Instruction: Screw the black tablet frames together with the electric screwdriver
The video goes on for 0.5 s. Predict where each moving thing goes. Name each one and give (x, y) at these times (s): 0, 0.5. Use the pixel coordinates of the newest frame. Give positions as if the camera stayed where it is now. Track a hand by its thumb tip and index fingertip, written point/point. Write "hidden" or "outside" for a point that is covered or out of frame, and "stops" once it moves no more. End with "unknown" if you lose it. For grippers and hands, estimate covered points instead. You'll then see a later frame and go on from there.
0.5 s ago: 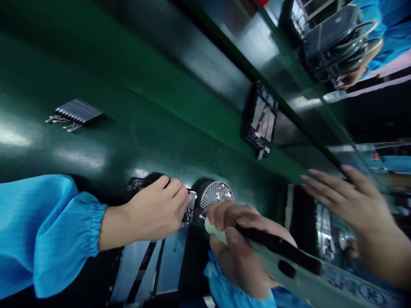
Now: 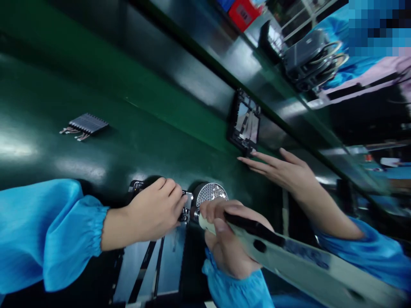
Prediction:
white electric screwdriver: (295, 261) (360, 238)
black tablet frame: (152, 248) (148, 214)
left hand: (182, 223)/(183, 200) (148, 250)/(158, 238)
right hand: (275, 147)/(260, 154) (303, 201)/(315, 197)

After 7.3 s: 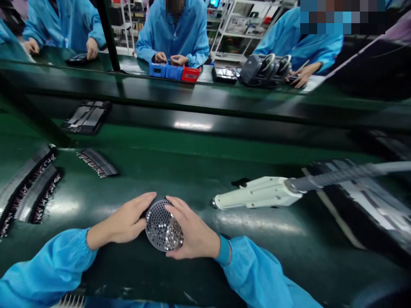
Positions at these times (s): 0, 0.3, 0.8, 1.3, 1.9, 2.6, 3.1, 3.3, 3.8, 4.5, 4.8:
round metal screw tray: (164, 225) (165, 222) (160, 209) (163, 208) (160, 210) (161, 213) (160, 204) (160, 202) (160, 201) (159, 205) (164, 208)
left hand: (145, 216)/(157, 195) (132, 204)/(146, 187) (132, 203)/(145, 188) (162, 232)/(169, 210) (173, 233)/(180, 208) (172, 231)/(177, 205) (173, 226)/(177, 202) (171, 218)/(171, 192) (169, 216)/(167, 191) (175, 225)/(176, 201) (171, 224)/(172, 197)
right hand: (166, 256)/(164, 206) (169, 249)/(162, 196) (161, 238)/(167, 192) (166, 221)/(163, 178) (170, 183)/(155, 179) (163, 181)/(150, 180) (169, 180)/(159, 178) (170, 177)/(160, 178) (170, 181)/(160, 183) (161, 187)/(154, 185) (169, 182)/(160, 182)

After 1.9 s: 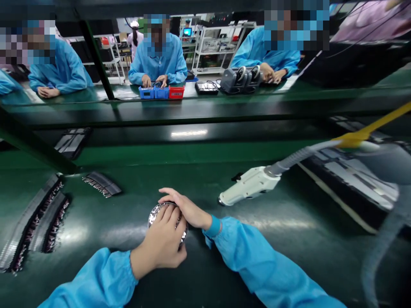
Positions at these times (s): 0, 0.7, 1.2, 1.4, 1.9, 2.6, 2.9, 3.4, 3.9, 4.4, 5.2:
round metal screw tray: (167, 223) (168, 226) (166, 217) (166, 215) (165, 214) (165, 218) (171, 221) (171, 217) (171, 221) (171, 220) (178, 223)
left hand: (184, 245)/(187, 219) (182, 244)/(182, 216) (182, 238)/(182, 213) (179, 230)/(176, 204) (177, 229)/(171, 203) (185, 237)/(181, 213) (181, 237)/(177, 209) (183, 234)/(181, 208) (183, 237)/(181, 211) (188, 233)/(180, 208) (194, 237)/(187, 210)
right hand: (172, 194)/(158, 193) (165, 194)/(154, 194) (171, 192)/(162, 191) (172, 190)/(162, 192) (172, 193)/(163, 196) (164, 200)/(158, 199) (171, 194)/(163, 196) (167, 194)/(162, 198) (168, 199)/(161, 201) (170, 195)/(162, 202) (179, 197)/(170, 199)

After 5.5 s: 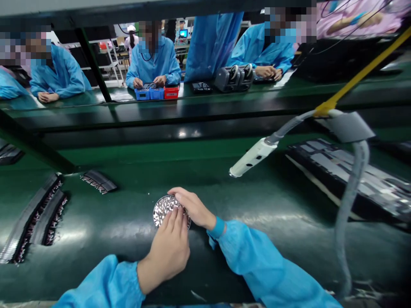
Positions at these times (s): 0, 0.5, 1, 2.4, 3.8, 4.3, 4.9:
round metal screw tray: (171, 216) (173, 215) (175, 214) (178, 208) (176, 211) (172, 207) (175, 210)
left hand: (187, 234)/(183, 212) (190, 231)/(183, 206) (187, 232)/(179, 203) (186, 227)/(184, 200) (186, 226)/(185, 203) (178, 223)/(181, 203) (190, 224)/(187, 203)
right hand: (174, 193)/(167, 195) (174, 192)/(167, 195) (180, 193)/(172, 195) (184, 189)/(175, 191) (186, 193)/(179, 193) (180, 196)/(179, 187) (177, 193)/(171, 187)

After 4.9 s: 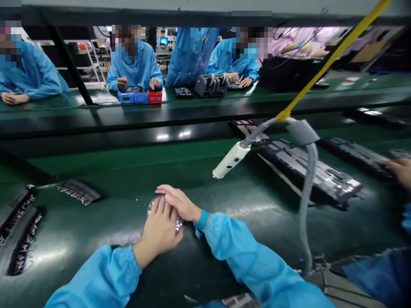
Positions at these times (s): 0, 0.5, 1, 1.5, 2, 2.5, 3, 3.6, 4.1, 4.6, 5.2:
round metal screw tray: (165, 215) (168, 219) (171, 215) (174, 216) (179, 224) (179, 223) (178, 227) stops
left hand: (180, 228)/(177, 207) (183, 233)/(179, 209) (180, 235)/(174, 206) (182, 234)/(177, 208) (184, 242)/(180, 214) (165, 228)/(168, 221) (141, 209)/(144, 205) (139, 203)/(143, 207) (172, 221)/(170, 226) (135, 201)/(140, 202) (139, 202)/(142, 205)
right hand: (166, 198)/(160, 191) (167, 205)/(159, 201) (175, 200)/(165, 197) (180, 201)/(172, 195) (185, 202)/(178, 202) (182, 201)/(174, 201) (159, 209)/(154, 206) (150, 205)/(151, 211) (182, 212)/(179, 217) (161, 212)/(161, 213) (156, 213)/(160, 213)

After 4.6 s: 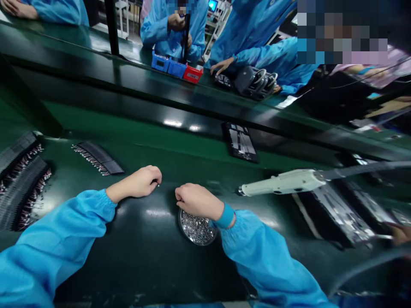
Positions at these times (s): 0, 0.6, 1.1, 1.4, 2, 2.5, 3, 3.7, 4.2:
round metal screw tray: (198, 222) (198, 222) (198, 222) (198, 222) (198, 222) (196, 220) (188, 203) (194, 217) (197, 216)
left hand: (154, 183)/(159, 186) (158, 185)/(160, 188) (182, 214)/(179, 220) (203, 234)/(200, 237) (201, 257)/(200, 255) (198, 258)/(192, 261) (168, 185)/(165, 192) (175, 188)/(177, 191) (176, 211)/(199, 193)
right hand: (180, 202)/(179, 202) (173, 201)/(176, 202) (189, 195)/(185, 199) (185, 192)/(181, 195) (172, 194)/(174, 194) (208, 214)/(204, 204) (183, 223)/(193, 186) (189, 238)/(197, 201) (192, 255)/(212, 205)

